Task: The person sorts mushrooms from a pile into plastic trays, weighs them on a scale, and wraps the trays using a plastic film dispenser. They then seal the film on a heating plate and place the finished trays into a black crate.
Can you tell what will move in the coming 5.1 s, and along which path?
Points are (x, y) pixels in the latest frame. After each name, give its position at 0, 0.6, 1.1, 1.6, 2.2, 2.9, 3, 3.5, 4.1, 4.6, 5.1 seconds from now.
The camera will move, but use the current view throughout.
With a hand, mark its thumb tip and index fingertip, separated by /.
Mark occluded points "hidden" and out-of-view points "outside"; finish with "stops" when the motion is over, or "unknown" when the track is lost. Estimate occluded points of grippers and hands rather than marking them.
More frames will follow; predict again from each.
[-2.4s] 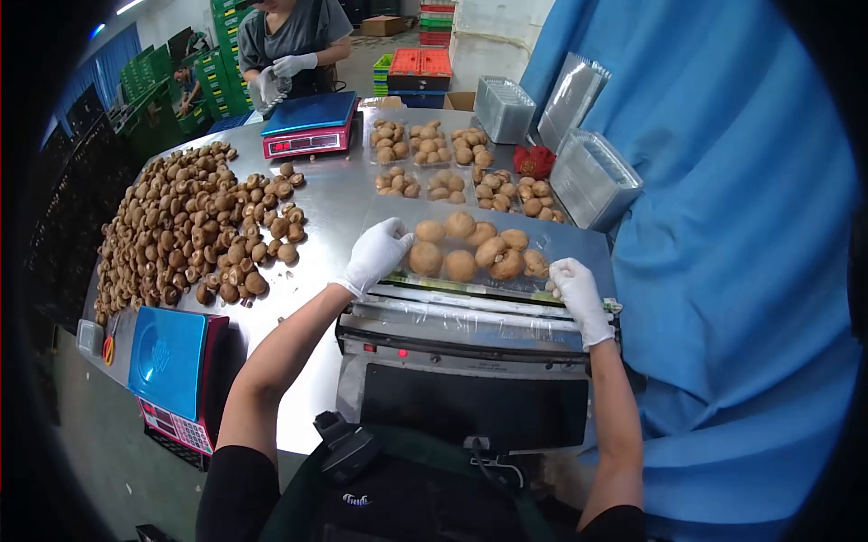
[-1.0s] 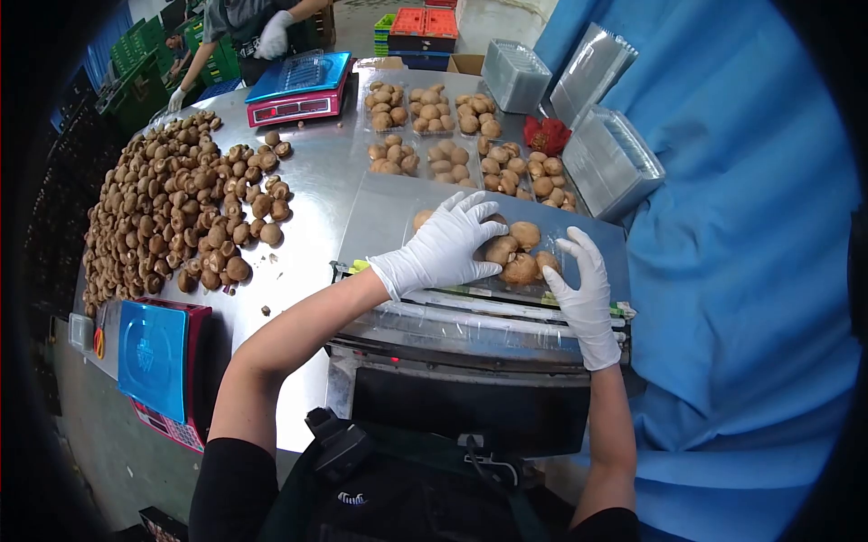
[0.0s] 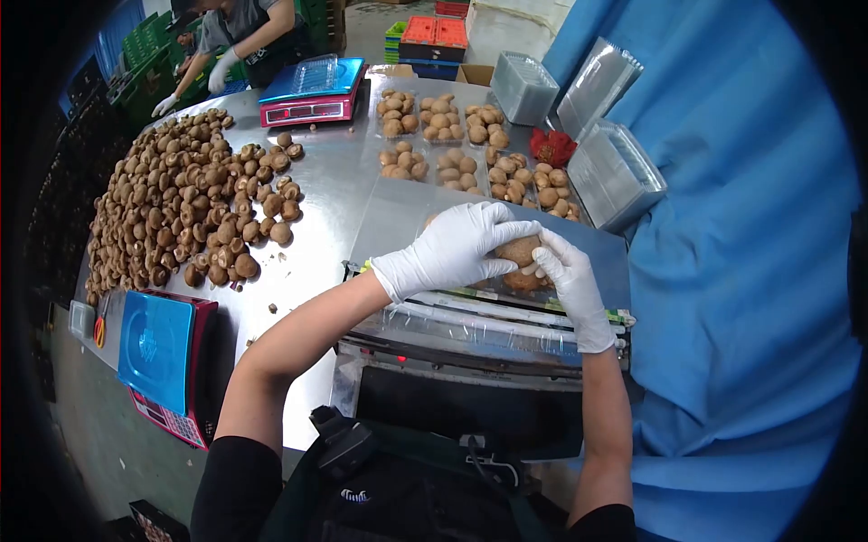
large cracked brown mushroom: (523, 278) (523, 278) (524, 279) (526, 280) (521, 275) (551, 274) (553, 273) (464, 303) (112, 341) hidden hidden
round brown mushroom: (515, 248) (509, 257) (508, 257) (506, 256) (506, 255) (512, 264) (511, 270) hidden hidden hidden hidden
small brown mushroom: hidden hidden hidden hidden hidden hidden hidden hidden hidden (273, 159) (252, 146)
left hand: (508, 268)/(533, 227) (513, 272)/(513, 233) (507, 268)/(512, 233) (498, 274)/(510, 236) (499, 271)/(510, 232) (504, 285)/(518, 242) (504, 289)/(517, 250) (482, 283)/(488, 258) (107, 339)/(110, 322) (115, 405)/(128, 423) (99, 385)/(98, 383)
right hand: (535, 250)/(532, 228) (554, 271)/(555, 256) (529, 285)/(538, 256) (530, 301)/(539, 266) (521, 299)/(534, 258) (539, 303)/(565, 257) (540, 303)/(569, 259) (482, 316)/(495, 266) (262, 262)/(255, 233) (273, 175)/(279, 155) (251, 147)/(257, 147)

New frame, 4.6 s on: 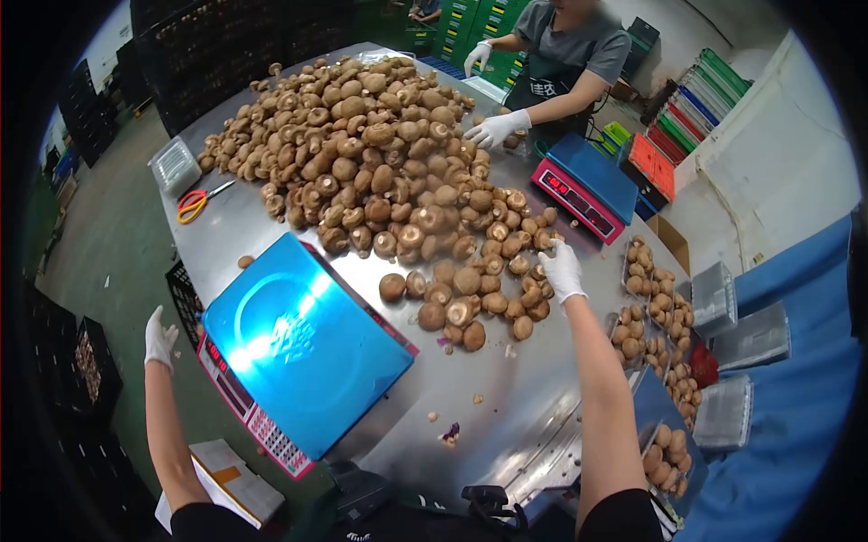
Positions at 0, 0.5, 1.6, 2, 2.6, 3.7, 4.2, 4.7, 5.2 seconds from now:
oval brown mushroom: hidden hidden hidden hidden hidden (623, 410) (696, 498) (699, 478) (685, 482)
small brown mushroom: (547, 240) (549, 217) hidden hidden hidden hidden hidden hidden hidden
left hand: (158, 303)/(158, 321) (153, 276)/(152, 268) (469, 196)/(450, 161) (490, 308)/(489, 272) (481, 228)/(473, 191) (611, 433)/(634, 383) (660, 486)/(684, 463) (673, 484)/(686, 470) (661, 479)/(681, 465)
right hand: (539, 255)/(552, 239) (554, 223)/(548, 220) (521, 287)/(528, 265) (527, 263)/(533, 247) (532, 233)/(535, 221) (608, 434)/(649, 394) (683, 504)/(705, 490) (690, 483)/(705, 472) (675, 489)/(693, 475)

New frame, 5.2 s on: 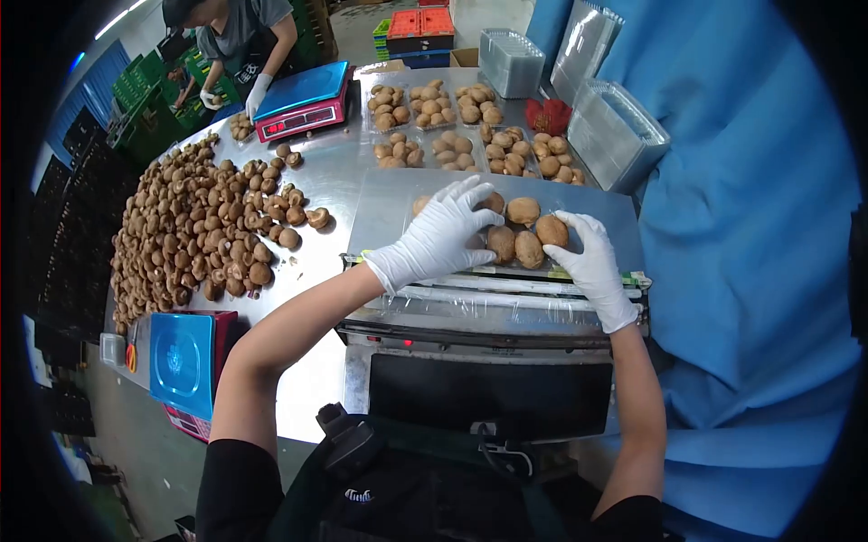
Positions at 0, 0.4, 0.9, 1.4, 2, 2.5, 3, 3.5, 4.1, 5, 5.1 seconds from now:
clear plastic tray of mushrooms: (494, 229) (494, 229) (494, 229) (494, 229) (494, 229) (494, 229) (494, 229) (489, 225) (488, 228) (489, 343) (479, 376)
round brown mushroom: (529, 249) (529, 249) (529, 249) (529, 249) (529, 249) (529, 249) (529, 249) (533, 254) (532, 250) (541, 380) (525, 406)
oval brown mushroom: (552, 232) (546, 229) (550, 233) (550, 233) (550, 233) (550, 233) (550, 233) (562, 236) (555, 235) (579, 363) (556, 390)
sheet of clear plastic film: hidden hidden hidden (481, 309) (485, 307) (454, 194) (478, 213) (483, 222) (486, 228) (486, 338) (478, 368)
left hand: (486, 253)/(496, 218) (484, 254)/(494, 220) (403, 217)/(391, 221) (355, 257)/(346, 258) (395, 291)/(391, 295) (288, 134)/(297, 153) (437, 176)/(445, 187) (424, 186)/(425, 203) (422, 191)/(417, 224) (400, 301)/(421, 316) (400, 347)/(414, 361)
right hand: (549, 249)/(560, 216) (548, 250)/(555, 213) (568, 254)/(577, 255) (623, 275)/(627, 276) (611, 310)/(613, 321) (718, 197)/(709, 231) (561, 196)/(552, 202) (565, 197)/(567, 228) (588, 235)/(588, 235) (618, 346)/(603, 368) (597, 373)/(584, 394)

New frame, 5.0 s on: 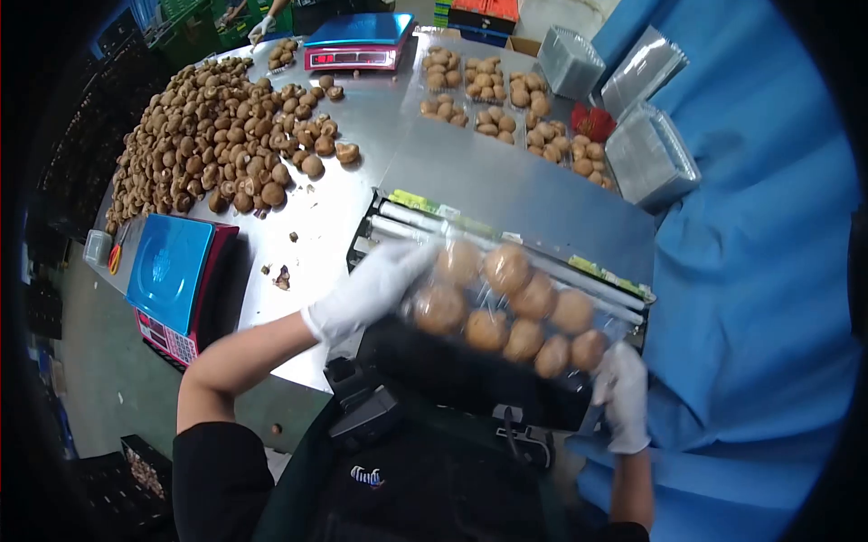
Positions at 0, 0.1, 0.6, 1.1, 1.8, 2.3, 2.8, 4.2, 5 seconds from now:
clear plastic tray of mushrooms: (509, 309) (485, 343) (482, 340) (483, 353) (457, 383) (292, 315) (174, 269) (290, 240) outside
round brown mushroom: (552, 356) (524, 382) (518, 374) (522, 393) (504, 420) (320, 351) (172, 273) hidden hidden
oval brown mushroom: (589, 350) (556, 373) (549, 368) (555, 385) (534, 404) (355, 324) (178, 252) hidden hidden
sheet of clear plastic film: (509, 302) (488, 333) (483, 333) (485, 348) (456, 382) (294, 314) (176, 268) (298, 227) outside
left hand: (438, 242)/(448, 266) (417, 293)/(422, 313) (386, 285)/(394, 297) (425, 302)/(434, 309) (403, 342)/(435, 343) (215, 275)/(243, 262) (134, 267)/(146, 260) (203, 187)/(249, 195) outside
right hand: (622, 344)/(603, 363) (594, 367)/(576, 386) (599, 358)/(587, 374) (556, 360)/(549, 353) (562, 362)/(531, 357) (385, 260)/(365, 264) (204, 228)/(207, 232) (385, 217)/(387, 220) outside

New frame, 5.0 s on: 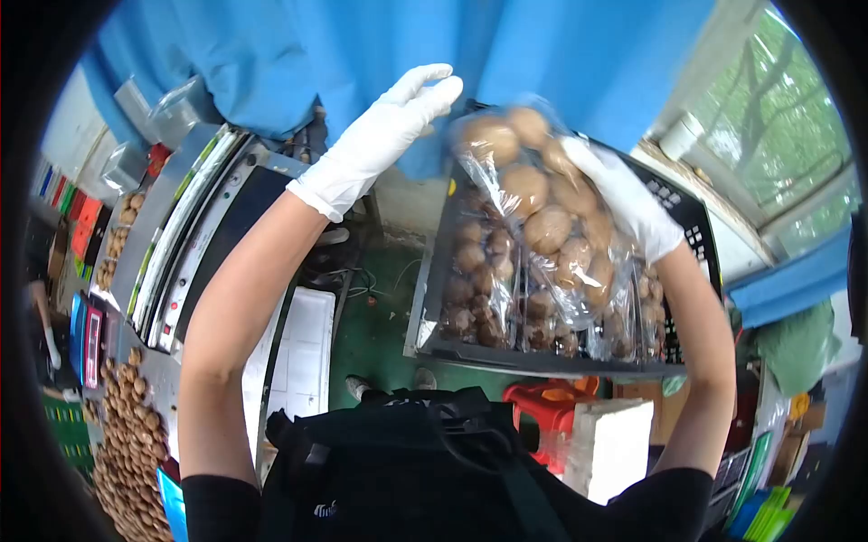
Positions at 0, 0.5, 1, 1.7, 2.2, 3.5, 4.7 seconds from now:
clear plastic tray of mushrooms: (542, 210) (509, 245) hidden hidden hidden hidden hidden
clear plastic tray of mushrooms: (126, 282) (126, 282) (126, 282) (130, 284) (132, 300) (157, 223) (158, 213)
sheet of clear plastic film: (542, 210) (509, 245) hidden hidden hidden hidden hidden
sheet of clear plastic film: hidden hidden hidden hidden hidden (194, 251) (190, 230)
left hand: (447, 86)/(454, 86) (274, 207)/(288, 203) unknown
right hand: (564, 146)/(544, 156) (510, 175)/(492, 190) unknown

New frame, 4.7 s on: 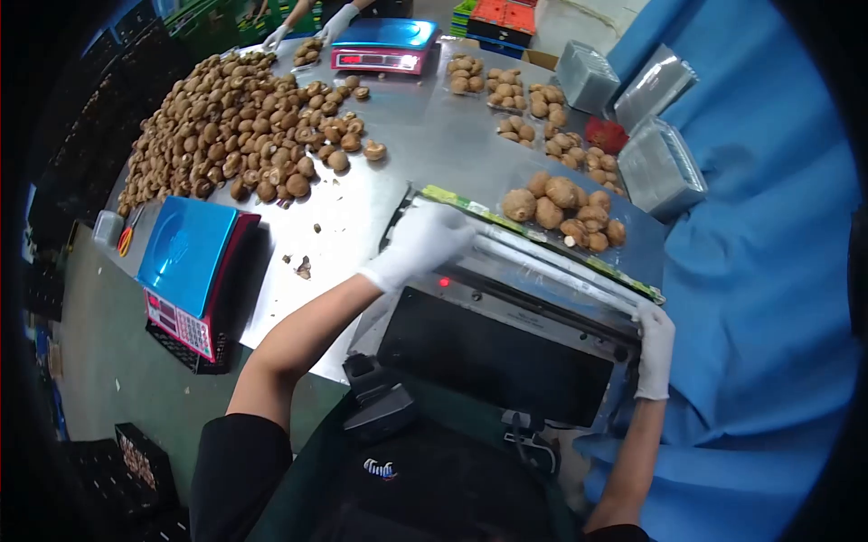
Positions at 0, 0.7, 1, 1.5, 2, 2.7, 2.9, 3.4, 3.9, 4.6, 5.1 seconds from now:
clear plastic tray of mushrooms: (564, 214) (564, 214) (564, 214) (568, 214) (579, 231) (514, 348) (510, 348) (497, 377) (514, 373) outside hidden
sheet of clear plastic film: (545, 275) (550, 199) (552, 215) (557, 218) (571, 233) (507, 344) (502, 346) (491, 373) (496, 344) outside hidden
left hand: (467, 235)/(454, 241) (534, 112)/(542, 120) (538, 154)/(533, 161) (507, 170)/(501, 185) (521, 164)/(514, 189) (421, 283)/(422, 293) (428, 281)/(420, 291) (464, 349)/(489, 353) (483, 249)/(537, 274) (578, 491)/(574, 491) (491, 128)/(500, 141)
right hand: (640, 308)/(639, 326) (652, 185)/(642, 180) (634, 210)/(625, 211) (638, 226)/(626, 249) (662, 256)/(647, 269) (613, 363)/(606, 373) (608, 355)/(606, 364) (581, 361)/(559, 355) (601, 353)/(592, 343) outside (663, 539)/outside

